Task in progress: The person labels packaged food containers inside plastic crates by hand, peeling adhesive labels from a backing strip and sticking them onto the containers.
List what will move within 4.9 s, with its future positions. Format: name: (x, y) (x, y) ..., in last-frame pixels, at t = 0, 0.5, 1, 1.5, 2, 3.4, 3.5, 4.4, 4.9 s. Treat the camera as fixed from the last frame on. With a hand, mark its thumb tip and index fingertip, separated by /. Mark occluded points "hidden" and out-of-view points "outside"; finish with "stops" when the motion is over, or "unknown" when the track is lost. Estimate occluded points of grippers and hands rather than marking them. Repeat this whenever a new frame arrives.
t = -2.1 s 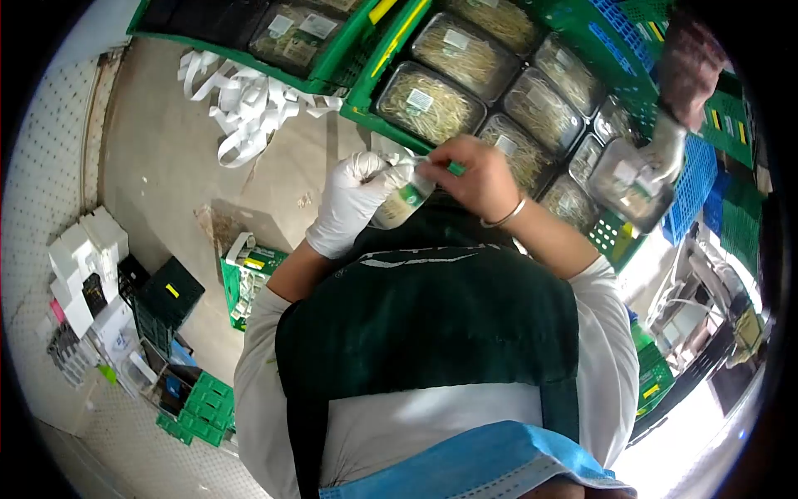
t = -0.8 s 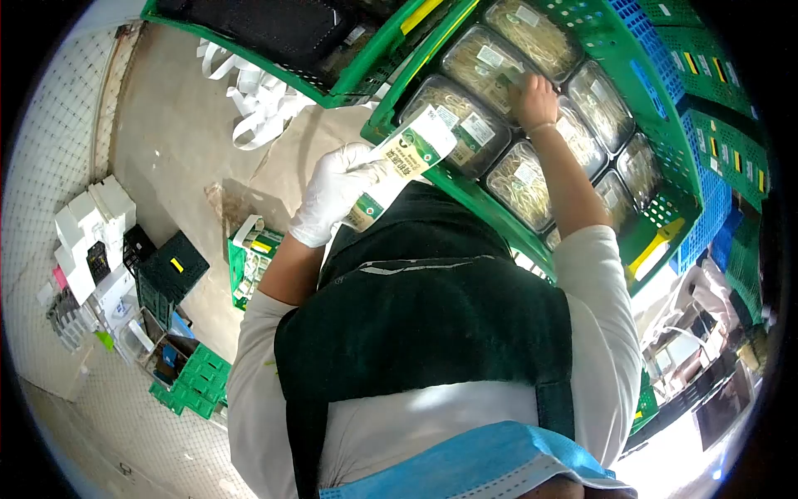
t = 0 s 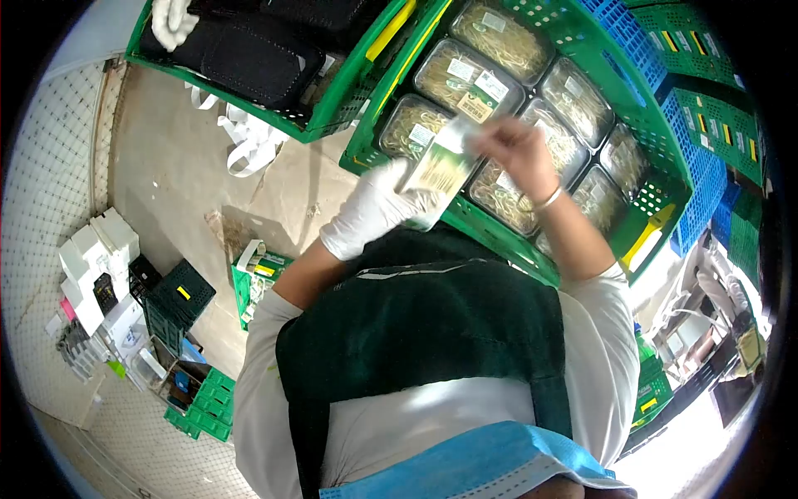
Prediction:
strip of green and white labels: (436, 177) (430, 166) (502, 202) (484, 203) (513, 230) (470, 244) (469, 250) (489, 234) (525, 250)
left hand: (431, 192)/(428, 189) (409, 188)/(415, 171) (492, 206)/(490, 193) (463, 213)/(470, 190) (489, 234)/(490, 227) (461, 253)/(469, 236) (467, 247)/(473, 228) (490, 227)/(501, 214) (524, 253)/(523, 240)
right hand: (479, 136)/(481, 130) (515, 61)/(533, 49) (553, 180)/(559, 170) (588, 128)/(608, 115) (576, 197)/(579, 190) (541, 195)/(555, 177) (557, 177)/(569, 163) (528, 222)/(537, 198) (618, 250)/(627, 236)

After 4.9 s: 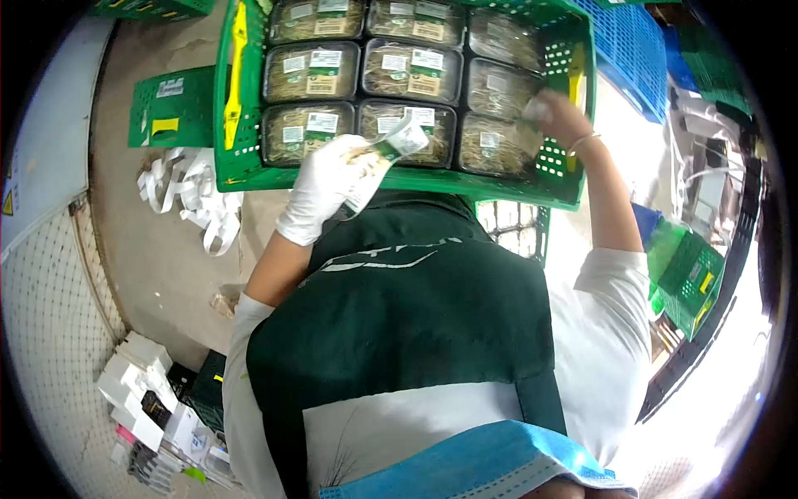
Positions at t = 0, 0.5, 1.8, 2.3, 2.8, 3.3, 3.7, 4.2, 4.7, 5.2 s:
strip of green and white labels: (378, 162) (364, 176) (382, 166) (385, 158) (400, 149) (265, 192) (167, 244) (101, 282) (82, 264) (64, 221)
left hand: (374, 164)/(372, 154) (362, 167)/(364, 157) (365, 180)/(370, 161) (380, 154)/(381, 149) (392, 155)/(387, 146) (260, 189)/(262, 179) (163, 251)/(155, 224) (101, 283)/(102, 278) (79, 263)/(80, 256) (64, 218)/(65, 212)
right hand: (537, 114)/(536, 95) (524, 148)/(522, 128) (536, 86)/(534, 75) (495, 102)/(502, 80) (491, 60)/(489, 48) (522, 50)/(527, 23) (342, 28)/(338, 10) (82, 252)/(83, 240) (84, 171)/(75, 153) (62, 218)/(60, 209)

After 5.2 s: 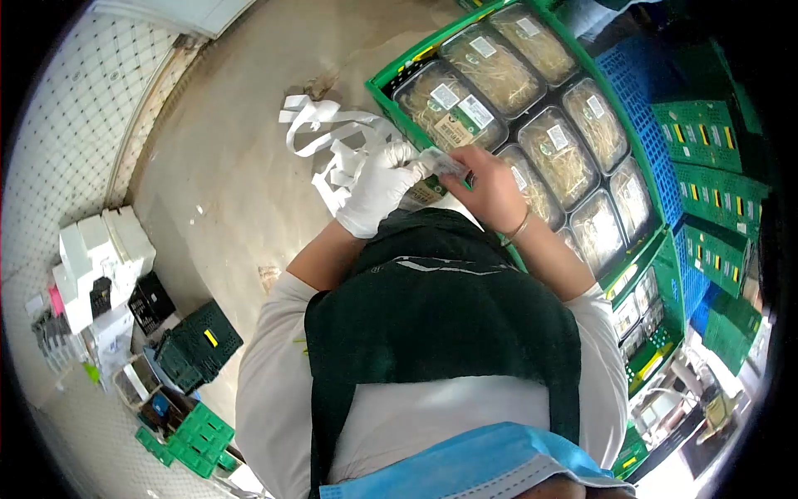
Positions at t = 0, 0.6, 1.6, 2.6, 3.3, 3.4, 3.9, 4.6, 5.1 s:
strip of green and white labels: (428, 177) (413, 132) (393, 127) (467, 182) (525, 202) (527, 208) (518, 192) (498, 180) (561, 224)
left hand: (428, 171)/(433, 163) (406, 135)/(413, 119) (383, 131)/(390, 121) (458, 174)/(461, 170) (524, 196)/(528, 191) (522, 202)/(515, 200) (506, 197)/(511, 189) (496, 182)/(499, 174) (571, 215)/(568, 211)
right hand: (446, 181)/(453, 160) (482, 101)/(498, 79) (529, 60)/(555, 43) (576, 204)/(590, 197) (538, 203)/(545, 194) (578, 189)/(584, 184) (576, 180)/(595, 170) (611, 135)/(633, 129) (582, 223)/(587, 213)

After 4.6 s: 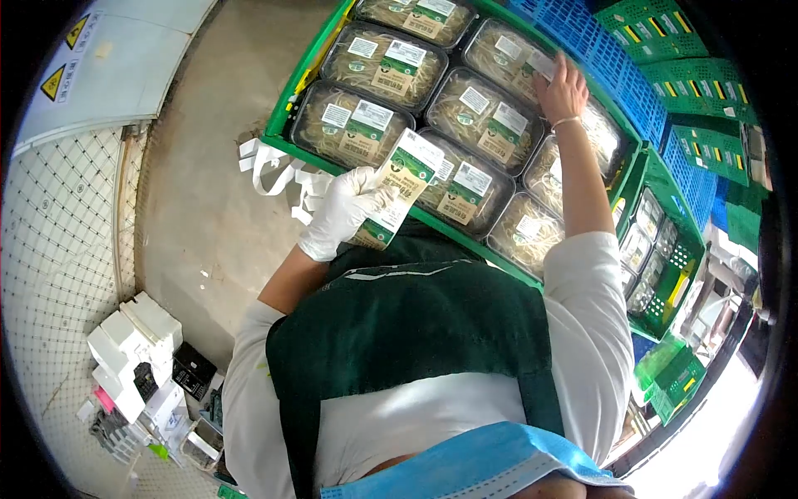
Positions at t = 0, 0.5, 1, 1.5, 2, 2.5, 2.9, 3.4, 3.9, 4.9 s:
strip of green and white labels: (399, 187) (483, 208) (495, 208) (502, 239) (467, 258) (484, 291) (379, 246) (429, 178) (440, 157) (485, 170)
plastic box of bean sprouts: (526, 235) (526, 235) (526, 235) (526, 235) (526, 235) (526, 235) (526, 235) (526, 235) (531, 227) (566, 261)
plastic box of bean sprouts: (549, 175) (549, 175) (549, 175) (549, 175) (549, 175) (549, 175) (549, 175) (549, 175) (567, 182) (614, 212)
plastic box of bean sprouts: (461, 187) (461, 187) (461, 187) (461, 187) (461, 187) (461, 187) (461, 187) (461, 187) (460, 194) (479, 229)
plastic box of bean sprouts: (485, 119) (485, 119) (485, 119) (485, 119) (485, 119) (485, 119) (485, 119) (485, 119) (493, 121) (507, 133)
left hand: (395, 192)/(400, 180) (491, 194)/(488, 190) (492, 213)/(490, 210) (492, 236)/(488, 229) (455, 261)/(460, 250) (475, 299)/(473, 288) (383, 258)/(395, 250) (422, 149)/(421, 138) (439, 137)/(425, 130) (495, 146)/(475, 144)
right hand: (535, 70)/(558, 53) (511, 196)/(514, 182) (602, 149)/(622, 133) (547, 227)/(551, 218) (568, 222)/(596, 204) (571, 270)/(580, 260) (554, 259)/(581, 238) (546, 214)/(567, 200) (578, 215)/(581, 232) (632, 255)/(628, 260)

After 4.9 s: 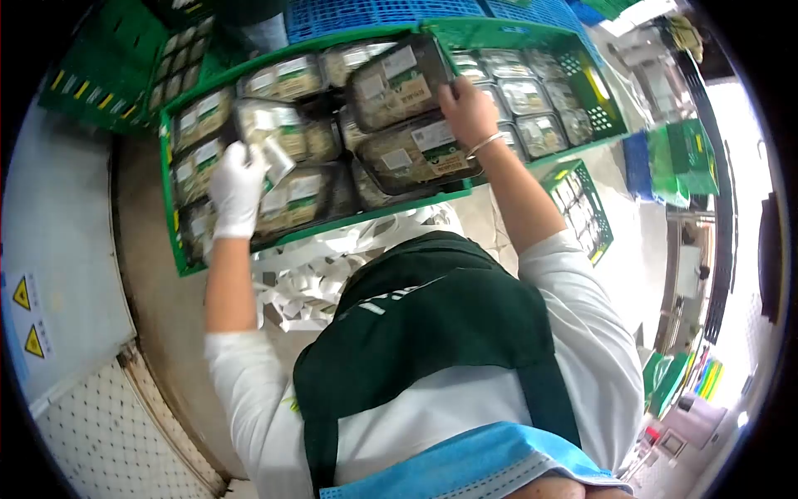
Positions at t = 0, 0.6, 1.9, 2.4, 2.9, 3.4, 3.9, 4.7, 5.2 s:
strip of green and white labels: (272, 165) (568, 85) (294, 383) (230, 275) (238, 179) (238, 179) (308, 133) (535, 110) (389, 305)
plastic box of bean sprouts: (414, 153) (601, 112) hidden hidden hidden hidden hidden hidden hidden
plastic box of bean sprouts: (397, 82) (584, 82) hidden hidden hidden hidden hidden hidden hidden
plastic box of bean sprouts: (293, 200) (591, 111) hidden hidden hidden hidden hidden hidden hidden
plastic box of bean sprouts: (287, 131) (558, 69) hidden hidden hidden hidden hidden hidden hidden
plastic box of bean sprouts: (199, 227) (199, 227) (208, 228) (533, 94) hidden hidden hidden hidden hidden
plastic box of bean sprouts: (199, 168) (199, 168) (195, 173) (515, 41) hidden hidden hidden hidden hidden
plastic box of bean sprouts: (202, 119) (202, 119) (202, 119) (202, 119) (202, 119) (199, 123) (284, 65) (541, 114) hidden
plastic box of bean sprouts: (282, 79) (282, 79) (282, 79) (282, 79) (282, 79) (276, 92) outside (512, 54) hidden
plastic box of bean sprouts: (353, 60) (353, 60) (353, 60) (353, 60) (353, 60) (372, 76) (557, 42) (552, 58) hidden
left hand: (258, 147)/(250, 159) (559, 65)/(559, 70) (287, 392)/(282, 379) (217, 277)/(217, 258) (217, 135)/(222, 141) (197, 128)/(202, 135) (286, 93)/(295, 92) (528, 86)/(528, 93) (350, 305)/(348, 297)
right hand: (445, 85)/(457, 94) (602, 80)/(603, 85) (218, 168)/(232, 169) (546, 50)/(554, 58) (462, 54)/(467, 52) (307, 63)/(316, 58) outside (532, 57)/(533, 45) (414, 315)/(388, 291)

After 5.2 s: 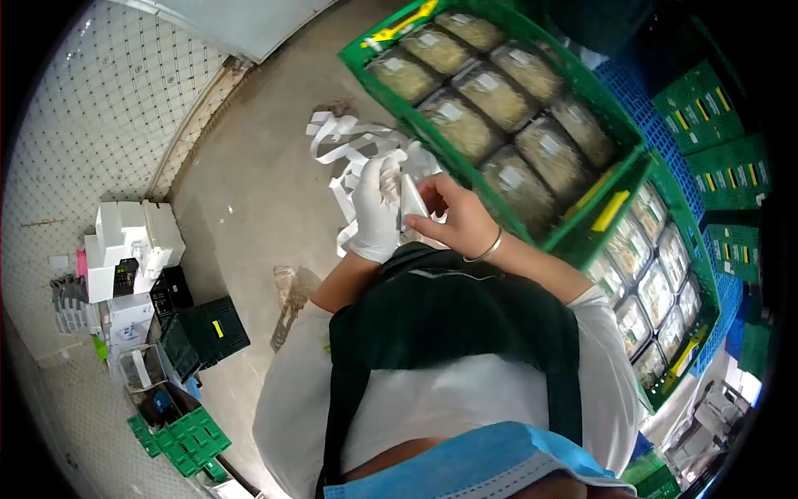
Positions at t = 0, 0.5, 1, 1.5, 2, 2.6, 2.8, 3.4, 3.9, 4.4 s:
strip of green and white labels: (409, 202) (301, 146) (352, 114) (315, 92) (346, 70) (362, 50) (370, 55) (353, 58) (391, 71) (390, 84)
left hand: (394, 169)/(399, 165) (302, 132)/(309, 126) (356, 106)/(358, 106) (308, 95)/(323, 88) (351, 58)/(358, 57) (358, 50)/(370, 41) (373, 48)/(375, 50) (349, 57)/(357, 58) (396, 59)/(404, 59) (377, 87)/(380, 86)
right hand: (411, 224)/(422, 194) (315, 135)/(319, 128) (359, 99)/(364, 96) (402, 78)/(415, 67) (360, 56)/(370, 55) (415, 44)/(424, 35) (385, 47)/(390, 44) (455, 34)/(470, 19) (403, 66)/(410, 61) (464, 131)/(475, 113)

